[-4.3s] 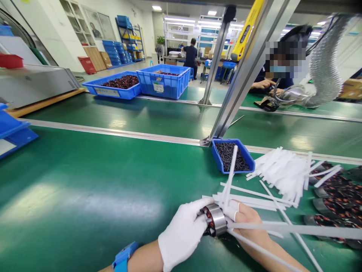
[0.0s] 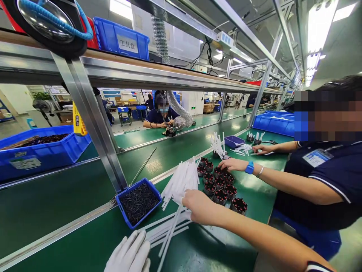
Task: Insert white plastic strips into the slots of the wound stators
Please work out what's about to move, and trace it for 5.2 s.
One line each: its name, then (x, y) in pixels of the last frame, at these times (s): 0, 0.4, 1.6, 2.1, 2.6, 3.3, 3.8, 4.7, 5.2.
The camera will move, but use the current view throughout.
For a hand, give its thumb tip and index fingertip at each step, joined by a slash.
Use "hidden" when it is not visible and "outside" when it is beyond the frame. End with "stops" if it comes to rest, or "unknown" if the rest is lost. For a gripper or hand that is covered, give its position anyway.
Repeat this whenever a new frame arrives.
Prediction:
wound stator with steel core: (238, 206) (238, 206) outside outside outside outside outside outside outside
white plastic strip: hidden hidden (167, 256) (148, 269) (166, 253) hidden hidden hidden hidden
right hand: (188, 209)/(184, 204) (250, 206)/(247, 205) (183, 234)/(180, 244) (155, 257)/(152, 261) outside outside outside outside outside

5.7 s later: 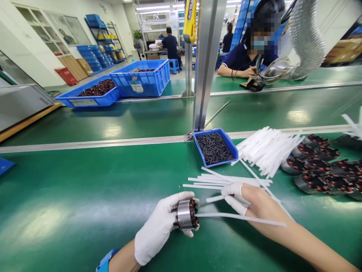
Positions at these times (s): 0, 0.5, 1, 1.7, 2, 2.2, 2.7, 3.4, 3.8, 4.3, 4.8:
wound stator with steel core: (186, 214) (201, 216) (202, 221) (204, 232) (204, 232) (205, 233) (199, 231) (185, 211) (192, 208) (199, 212) (197, 214)
white plastic strip: (240, 218) hidden hidden hidden hidden hidden (253, 242) (236, 210) (240, 208) (250, 211) (256, 237)
white plastic strip: (221, 198) (214, 208) hidden hidden hidden hidden (233, 218) (233, 206) (237, 204) hidden hidden
white plastic strip: hidden hidden hidden hidden hidden (216, 189) (213, 187) (218, 194) (220, 196) (217, 202) (211, 207)
left hand: (196, 213)/(195, 194) (202, 221)/(208, 202) (197, 224)/(208, 204) (194, 232)/(210, 215) (192, 234)/(209, 213) (193, 234)/(210, 213) (197, 231)/(207, 212) (190, 206)/(194, 191) (191, 215)/(199, 194) (199, 216)/(203, 196) (196, 214)/(202, 196)
right hand: (226, 199)/(223, 203) (216, 215)/(211, 218) (211, 210)/(212, 219) (222, 224)/(217, 231) (221, 225)/(216, 231) (223, 226)/(218, 232) (226, 190)/(222, 190) (230, 193)/(229, 196) (230, 200)/(232, 201) (218, 205)/(215, 209) (215, 210)/(213, 212)

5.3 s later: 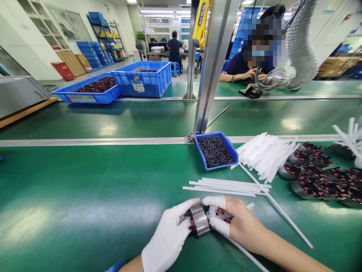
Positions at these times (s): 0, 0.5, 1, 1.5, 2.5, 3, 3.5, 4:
wound stator with steel core: (199, 221) (206, 231) (204, 235) (204, 235) hidden hidden (185, 218) (186, 221)
white plastic strip: hidden hidden hidden hidden hidden (271, 171) (240, 192) (212, 210)
left hand: (195, 223)/(205, 201) (198, 231)/(214, 212) (193, 232)/(212, 221) (196, 229)/(213, 222) unknown
right hand: (212, 221)/(202, 208) (213, 220)/(208, 227) (217, 224)/(208, 230) (216, 224)/(209, 228) (259, 174)/(257, 175) (277, 177)/(273, 179) (248, 195)/(243, 195) (220, 210)/(218, 215)

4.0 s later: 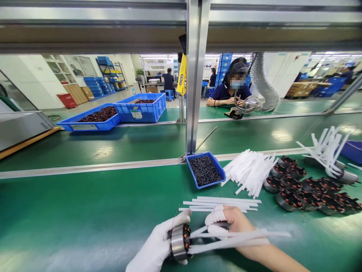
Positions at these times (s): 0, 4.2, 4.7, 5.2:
wound stator with steel core: (180, 242) hidden (196, 252) (195, 254)
right hand: (211, 228)/(209, 234) (199, 240)/(200, 241) (203, 248)/(196, 249) (203, 245)/(197, 248)

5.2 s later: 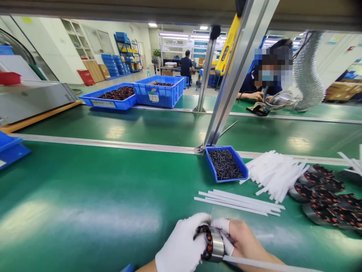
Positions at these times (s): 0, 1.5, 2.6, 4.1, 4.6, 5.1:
wound stator with steel core: (213, 243) (191, 219) (213, 228) (215, 246) (213, 246) (211, 244)
white plastic strip: hidden (225, 205) (224, 225) hidden hidden hidden
left hand: (203, 237)/(215, 222) (195, 219)/(202, 204) (222, 234)/(221, 220) (204, 243)/(224, 232) (203, 244)/(224, 235) (205, 245)/(221, 233)
right hand: (219, 237)/(212, 237) (245, 202)/(241, 201) (223, 228)/(222, 235) (226, 235)/(212, 231) (225, 237)/(211, 233) (237, 200)/(231, 196)

